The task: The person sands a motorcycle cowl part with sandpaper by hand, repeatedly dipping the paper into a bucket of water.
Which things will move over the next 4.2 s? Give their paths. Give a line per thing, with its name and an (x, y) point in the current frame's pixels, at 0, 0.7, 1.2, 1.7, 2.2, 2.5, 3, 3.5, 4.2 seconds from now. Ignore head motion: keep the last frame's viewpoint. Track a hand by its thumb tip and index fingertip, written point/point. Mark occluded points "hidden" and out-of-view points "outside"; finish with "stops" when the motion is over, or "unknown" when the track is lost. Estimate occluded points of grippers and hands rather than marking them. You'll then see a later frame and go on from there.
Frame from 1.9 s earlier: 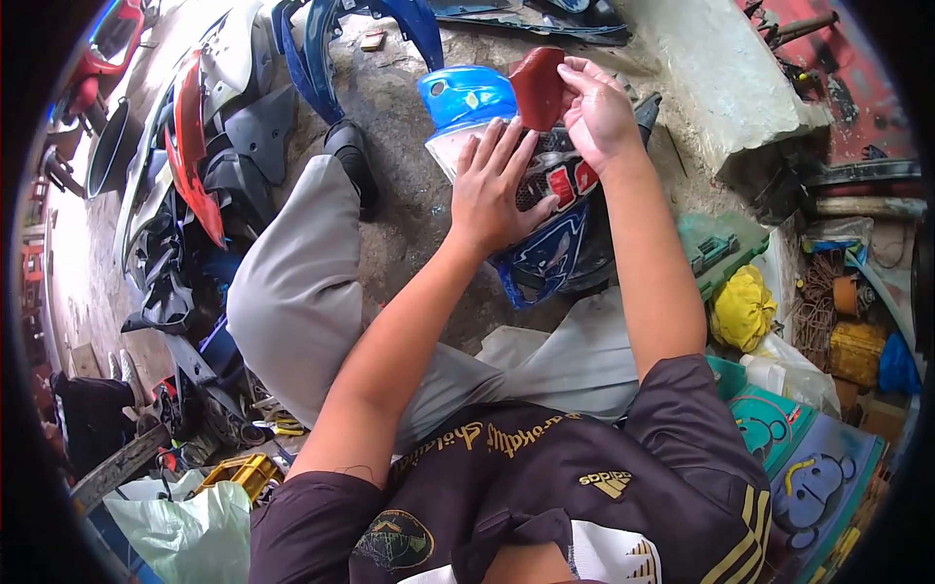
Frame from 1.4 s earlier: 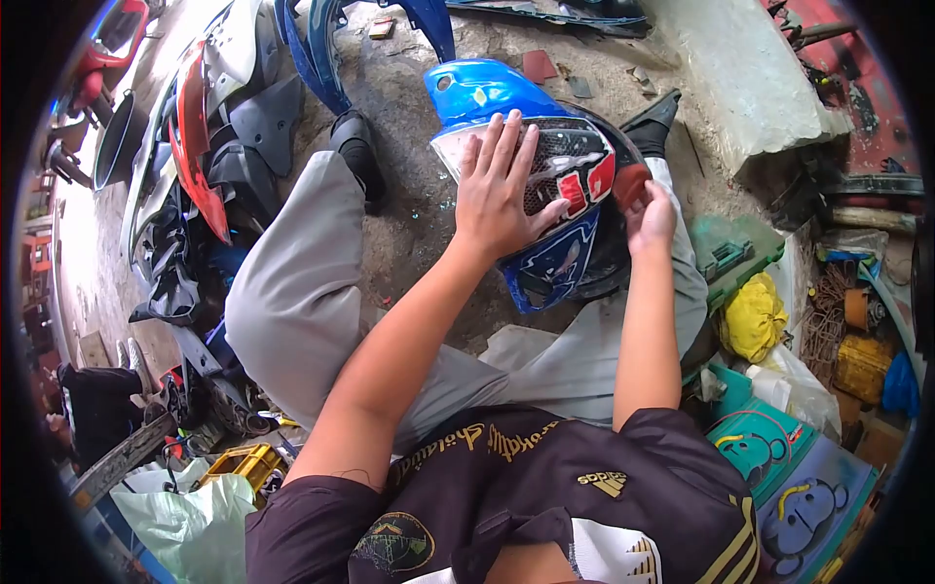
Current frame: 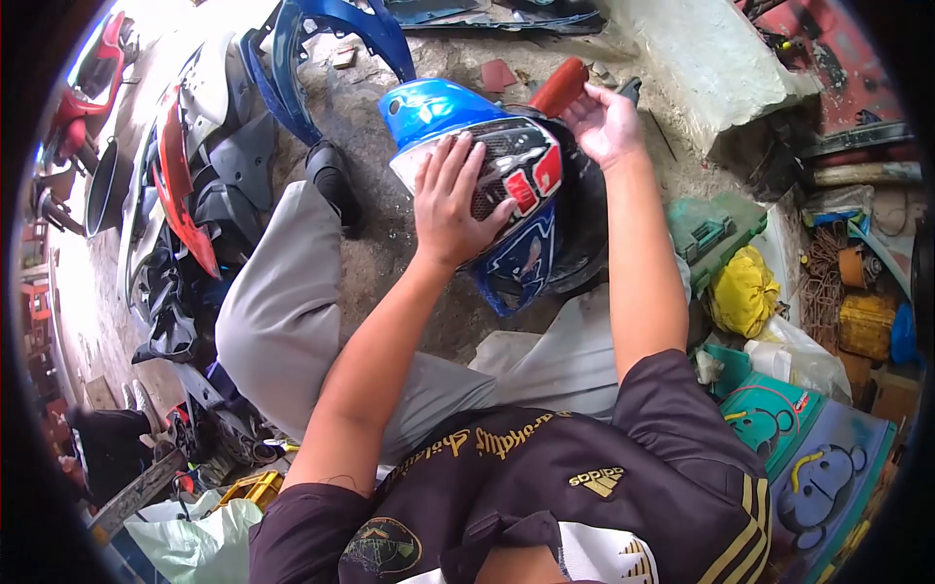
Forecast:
red sandpaper piece with grey backing: (560, 88) (494, 78) hidden hidden hidden hidden hidden hidden (578, 160)
left hand: (510, 199)/(479, 143) (519, 199)/(476, 128) (522, 202)/(456, 125) stops
right hand: (587, 82)/(572, 76) (526, 64)/(516, 56) (556, 175)/(547, 176) (527, 183)/(518, 185) (523, 185)/(513, 184) (523, 185)/(512, 184) (523, 188)/(512, 185) (531, 174)/(518, 166) (575, 150)/(568, 133)

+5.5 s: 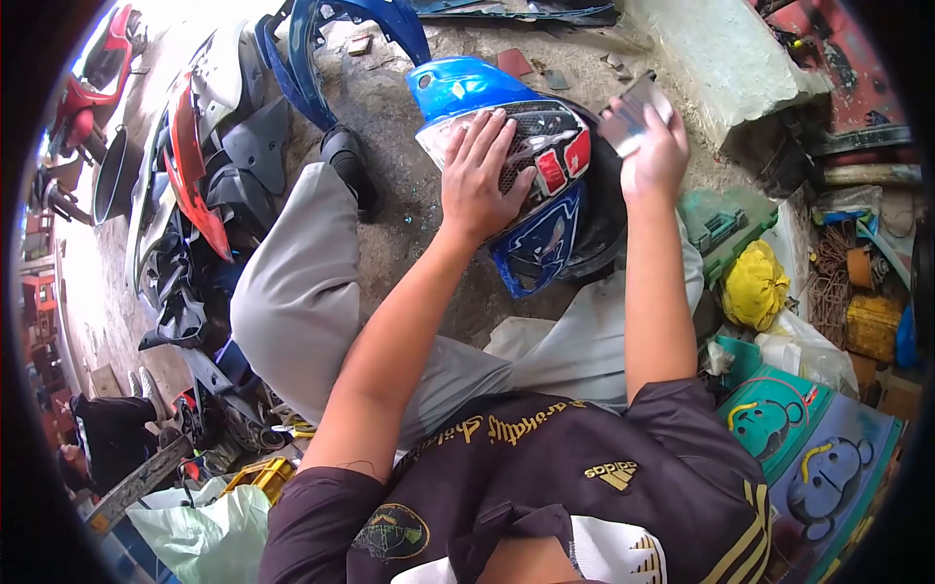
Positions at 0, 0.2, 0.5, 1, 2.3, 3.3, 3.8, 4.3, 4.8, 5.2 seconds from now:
red sandpaper piece with grey backing: (633, 117) (603, 176) hidden hidden (628, 129) (595, 134) (583, 136) (578, 79) (591, 85) (605, 154)
left hand: (529, 170)/(510, 120) (528, 167)/(483, 110) (527, 168)/(483, 110) (529, 168)/(487, 110) (541, 187)/(515, 121) (543, 189)/(505, 117) (542, 186)/(505, 118) (541, 184)/(502, 118) (532, 171)/(484, 115) (537, 175)/(512, 113)
right hand: (648, 104)/(648, 90) (610, 167)/(610, 153) (550, 173)/(541, 168) (553, 172)/(544, 169) (631, 118)/(629, 106) (546, 168)/(537, 163) (582, 125)/(575, 115) (584, 65)/(583, 54) (600, 77)/(600, 59) (603, 160)/(622, 141)

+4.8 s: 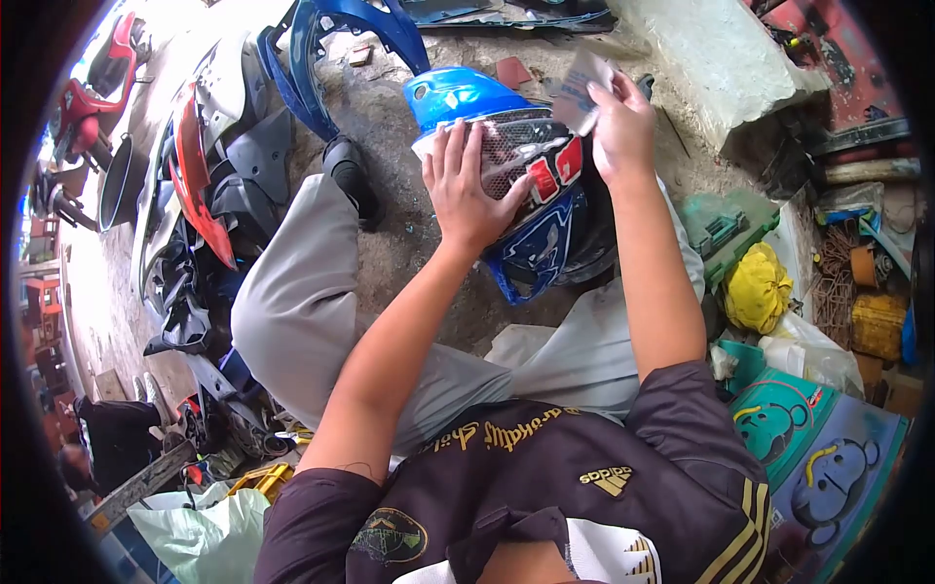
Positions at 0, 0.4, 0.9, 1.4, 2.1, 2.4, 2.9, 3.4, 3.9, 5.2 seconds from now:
blue motorcycle cowl with red number decal: (503, 172) (507, 171) (531, 165) (542, 157) (548, 150) (549, 148) (552, 145) (552, 145) (546, 149) (540, 166)
red sandpaper piece with grey backing: (583, 91) (599, 159) (598, 180) (598, 180) (597, 155) (594, 153) (584, 160) (582, 157) (590, 172) (578, 163)
left hand: (526, 178)/(478, 124) (531, 182)/(505, 121) (557, 168)/(560, 112) (554, 153)/(566, 112) (568, 143)/(574, 111) (568, 141)/(570, 110) (568, 142)/(571, 111) (567, 141)/(569, 110) (567, 142)/(570, 111) (558, 132)/(569, 110)
right hand: (591, 82)/(591, 64) (598, 165)/(616, 146) (608, 183)/(613, 175) (580, 182)/(594, 155) (597, 162)/(594, 148) (596, 160)/(594, 148) (590, 167)/(588, 156) (591, 166)/(586, 155) (589, 188)/(587, 165) (578, 184)/(574, 156)

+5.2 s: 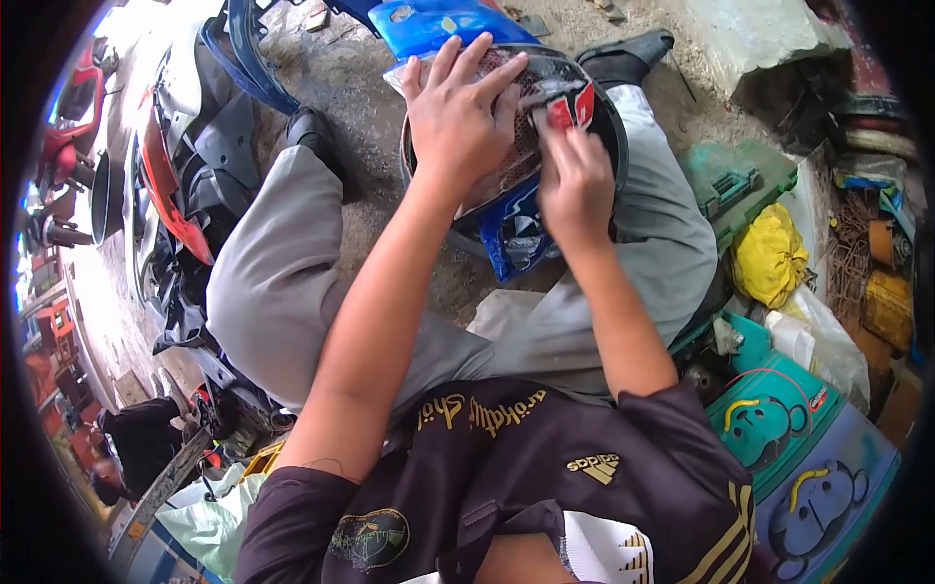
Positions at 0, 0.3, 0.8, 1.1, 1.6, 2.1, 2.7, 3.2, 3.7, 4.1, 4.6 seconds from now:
blue motorcycle cowl with red number decal: (492, 131) (490, 129) (485, 130) (484, 130) (485, 133) (482, 133) (486, 132) (485, 132) (481, 138) (478, 141) (465, 144)
red sandpaper piece with grey backing: (542, 123) (533, 138) (522, 129) (542, 117) (522, 143) (523, 139) (573, 99) (566, 109) (550, 146) (568, 157) (572, 186)
left hand: (512, 88)/(525, 57) (506, 85)/(520, 56) (500, 88)/(513, 56) (501, 88)/(512, 56) (502, 87)/(514, 57) (502, 88)/(512, 57) (503, 88)/(515, 58) (500, 89)/(511, 57) (488, 94)/(502, 59) (506, 99)/(492, 51) (504, 115)/(459, 36)
right hand: (545, 149)/(536, 115) (535, 160)/(524, 132) (537, 155)/(522, 130) (548, 146)/(537, 125) (531, 168)/(517, 156) (530, 167)/(516, 138) (570, 134)/(554, 107) (564, 135)/(558, 104) (546, 167)/(546, 134) (551, 168)/(566, 155) (548, 192)/(571, 176)

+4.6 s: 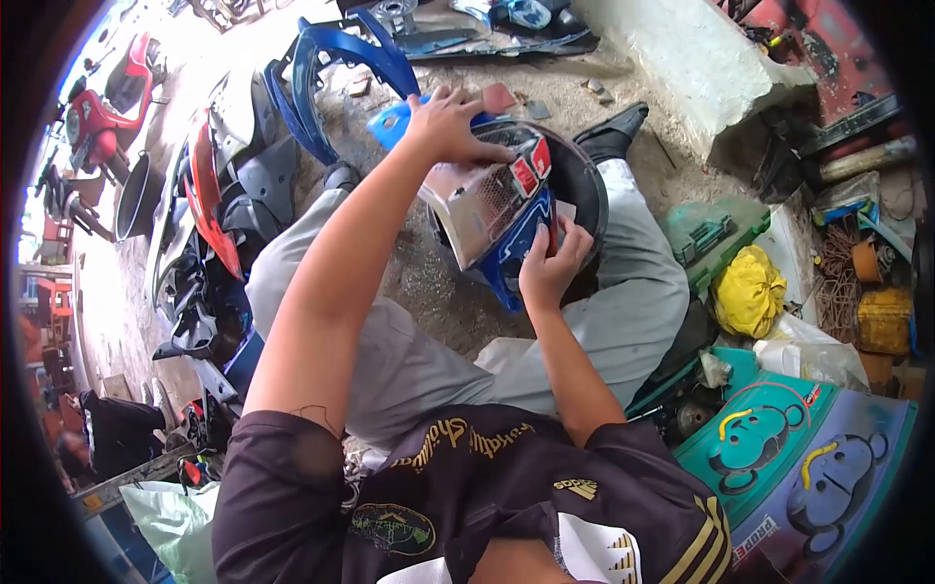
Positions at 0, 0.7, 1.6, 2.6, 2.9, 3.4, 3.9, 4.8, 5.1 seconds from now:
blue motorcycle cowl with red number decal: (479, 190) (506, 214) (491, 199) (497, 193) (491, 193) (489, 199) stops
red sandpaper piece with grey backing: (560, 222) (597, 167) (528, 175) (508, 195) (532, 164) (516, 190) stops
left hand: (509, 166)/(479, 109) (509, 207)/(442, 158) (483, 201)/(501, 170) (483, 197)/(499, 166) (483, 190)/(500, 152) (487, 197)/(503, 160) stops
right hand: (541, 227)/(559, 214) (584, 175)/(592, 167) (529, 188)/(523, 174) (517, 207)/(509, 184) (527, 190)/(524, 170) (527, 200)/(519, 180) (522, 204)/(511, 184) (522, 202)/(512, 179) (529, 201)/(516, 183)

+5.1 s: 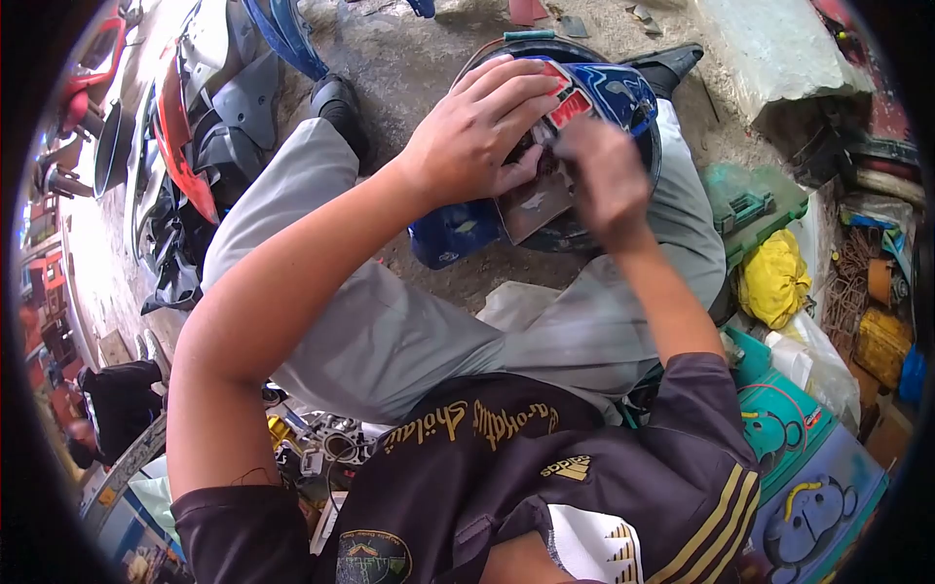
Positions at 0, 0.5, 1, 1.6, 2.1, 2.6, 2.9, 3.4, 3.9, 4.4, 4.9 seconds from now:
blue motorcycle cowl with red number decal: (529, 153) (532, 157) (540, 171) (540, 181) (533, 171) (533, 166) (546, 161) (549, 154) (544, 150) stops
red sandpaper piece with grey backing: (564, 146) (602, 109) (603, 121) (580, 162) (584, 129) (585, 118) (546, 139) (557, 144) (541, 142) (561, 139) (547, 134)
left hand: (527, 146)/(562, 104) (529, 146)/(562, 102) (531, 152)/(565, 106) (541, 151)/(565, 111) (537, 157)/(561, 108) (529, 147)/(563, 103) (524, 130)/(551, 83) (519, 118)/(553, 84) stops
right hand: (586, 155)/(573, 129) (601, 134)/(600, 103) (607, 136)/(603, 116) (582, 181)/(576, 159) (601, 140)/(599, 114) (588, 136)/(586, 111) (565, 162)/(559, 136) (577, 159)/(573, 130) (551, 170)/(545, 139) (577, 154)/(571, 123) (571, 159)/(560, 131)

